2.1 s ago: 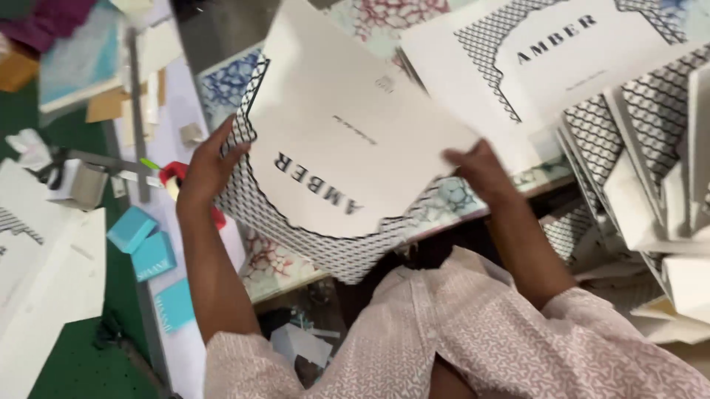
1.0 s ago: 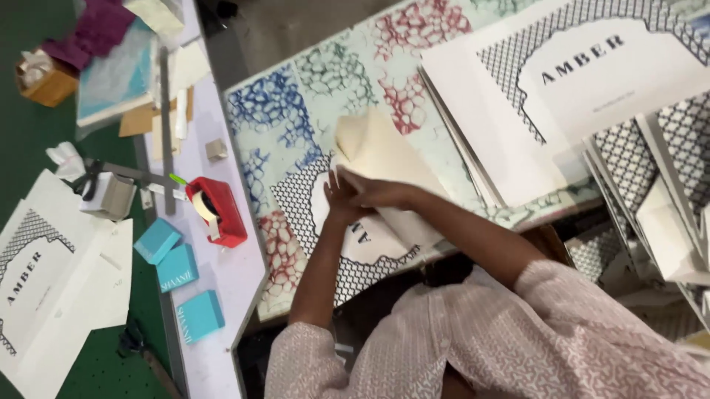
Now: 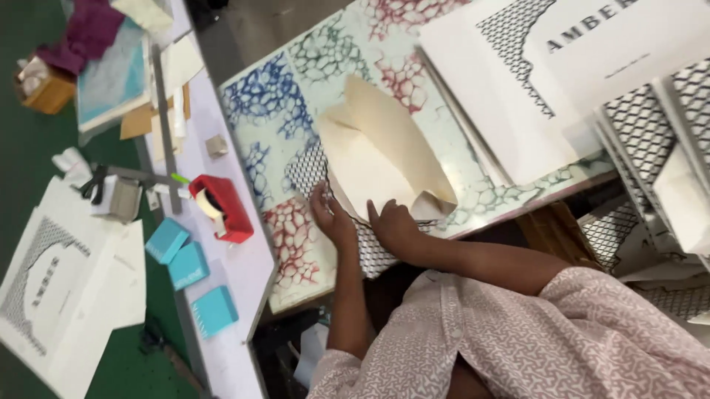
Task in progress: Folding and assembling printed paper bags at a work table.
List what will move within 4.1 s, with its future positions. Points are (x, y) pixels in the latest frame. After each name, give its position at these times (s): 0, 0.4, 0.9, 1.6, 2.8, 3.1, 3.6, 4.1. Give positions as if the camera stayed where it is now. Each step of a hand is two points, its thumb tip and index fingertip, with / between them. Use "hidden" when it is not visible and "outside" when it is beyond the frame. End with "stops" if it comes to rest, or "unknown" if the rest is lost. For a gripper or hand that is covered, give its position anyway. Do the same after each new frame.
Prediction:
white AMBER paper bag with black lattice print: (366, 177) (359, 206) (366, 205) (392, 165) (357, 170) (354, 176) (363, 170) (367, 173)
left hand: (338, 194)/(334, 184) (365, 197)/(349, 173) (416, 191)/(407, 178) (433, 221)/(419, 198) (444, 231)/(430, 201) (432, 227)/(424, 208) (409, 230)/(407, 235) (404, 242)/(399, 242)
right hand: (387, 226)/(373, 201) (400, 246)/(403, 242) (428, 213)/(431, 200) (440, 218)/(448, 221) (452, 200)/(447, 190) (440, 212)/(420, 199) (449, 207)/(450, 209) (440, 216)/(444, 218)

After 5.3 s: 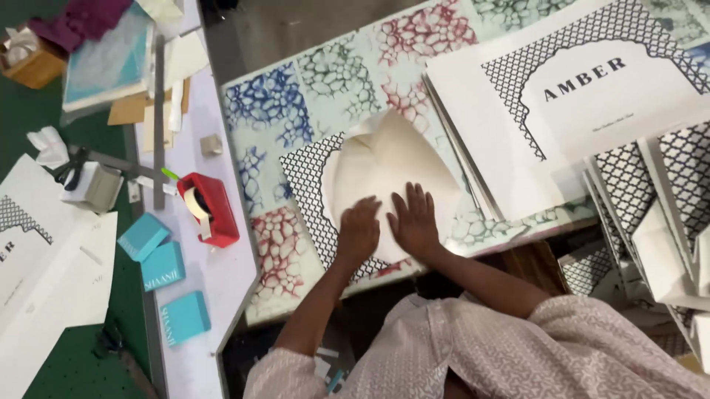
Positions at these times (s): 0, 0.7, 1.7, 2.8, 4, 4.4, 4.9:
white AMBER paper bag with black lattice print: (372, 194) (384, 253) (377, 285) (360, 239) (370, 266) (363, 276) (366, 297)
left hand: (381, 223)/(381, 200) (369, 184)/(369, 186) (371, 230)/(357, 211) (349, 212)/(348, 204) (370, 260)/(370, 246) (374, 269)/(377, 257) (377, 268)/(361, 249)
right hand: (391, 213)/(395, 192) (392, 191)/(393, 184) (398, 215)/(396, 193) (371, 197)/(381, 192) (379, 255)/(386, 246) (387, 263)/(388, 216) (386, 268)/(392, 260)

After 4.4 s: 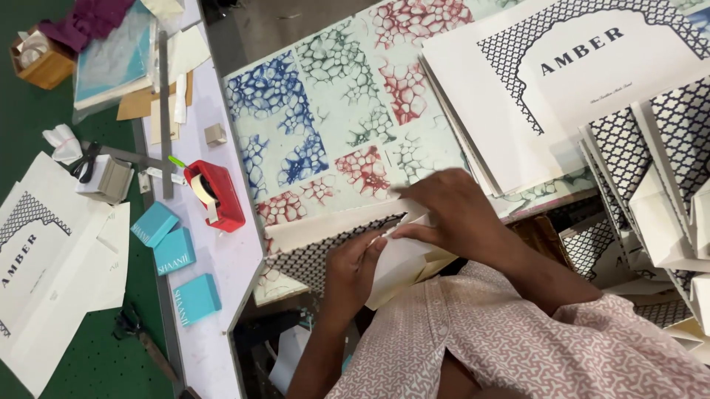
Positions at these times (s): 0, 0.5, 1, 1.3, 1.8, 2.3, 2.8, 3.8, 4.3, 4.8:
white AMBER paper bag with black lattice print: (372, 249) (375, 270) (385, 272) (388, 273) (374, 287) (382, 280) (366, 279) (391, 224) (374, 175) (368, 195)
left hand: (383, 242)/(386, 230) (386, 241)/(369, 222) (393, 254)/(388, 251) (394, 263)/(388, 259) (381, 272)/(374, 257) (392, 259)/(382, 256) (388, 260)/(371, 254) (392, 182)/(386, 162) (316, 163)/(314, 172) (308, 160)/(312, 167)
right hand: (396, 235)/(396, 189) (395, 241)/(401, 233) (417, 244)/(413, 239) (419, 258)/(406, 248) (406, 266)/(409, 257) (414, 255)/(411, 244) (413, 242)/(407, 238) (433, 189)/(442, 160) (402, 223)/(390, 200) (404, 195)/(406, 182)

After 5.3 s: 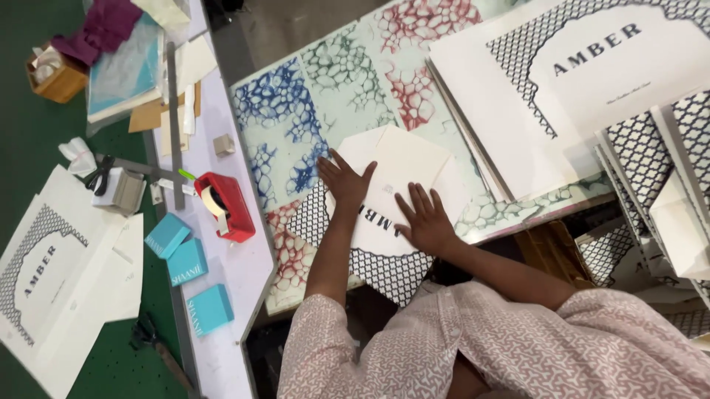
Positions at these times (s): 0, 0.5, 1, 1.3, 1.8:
white AMBER paper bag with black lattice print: (377, 211) (375, 212) (379, 228) (374, 237) (379, 242)
left hand: (371, 165)/(331, 152) (384, 161)/(356, 137) (375, 173)/(364, 158) (374, 174)/(365, 161) (392, 206)/(369, 182)
right hand: (396, 227)/(398, 195) (397, 233)/(399, 203) (453, 209)/(458, 189) (418, 214)/(417, 186) (374, 190)/(373, 185)

